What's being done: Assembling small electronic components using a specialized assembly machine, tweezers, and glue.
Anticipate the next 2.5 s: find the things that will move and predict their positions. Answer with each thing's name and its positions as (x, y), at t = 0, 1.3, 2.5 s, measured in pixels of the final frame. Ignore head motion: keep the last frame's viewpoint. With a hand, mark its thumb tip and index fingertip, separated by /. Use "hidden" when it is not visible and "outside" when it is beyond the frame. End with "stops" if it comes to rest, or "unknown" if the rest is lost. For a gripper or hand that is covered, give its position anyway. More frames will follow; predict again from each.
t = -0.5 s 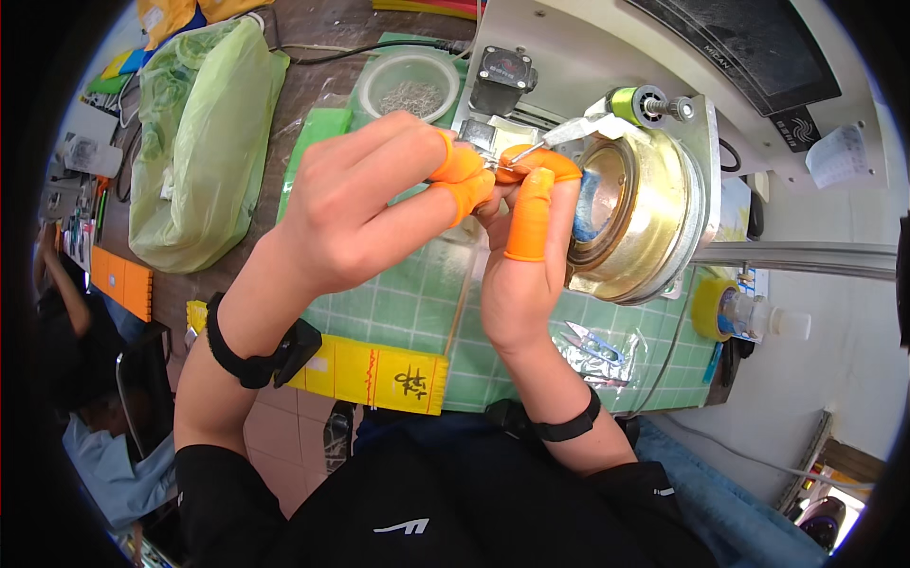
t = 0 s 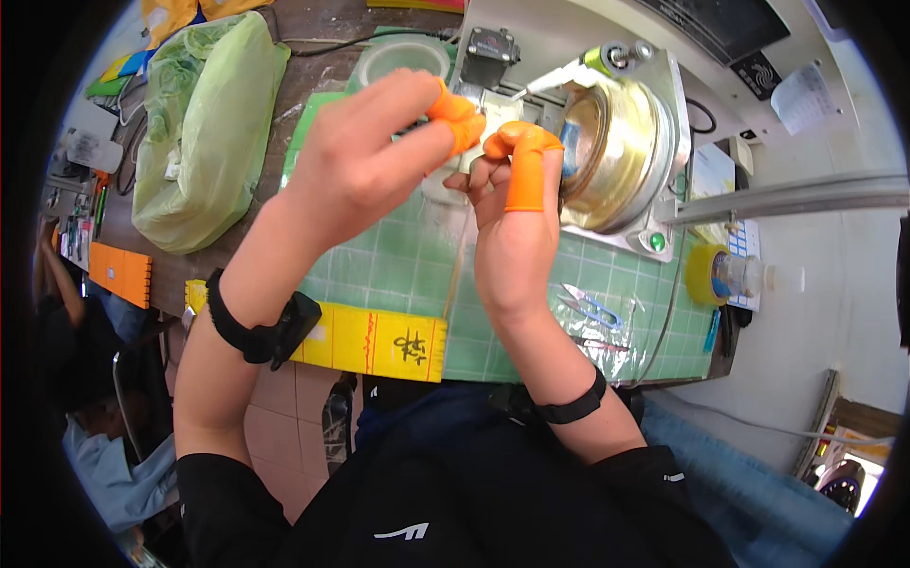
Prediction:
left hand: (423, 147)/(439, 129) (373, 215)/(388, 179) unknown
right hand: (531, 147)/(503, 132) (412, 380)/(398, 327) unknown

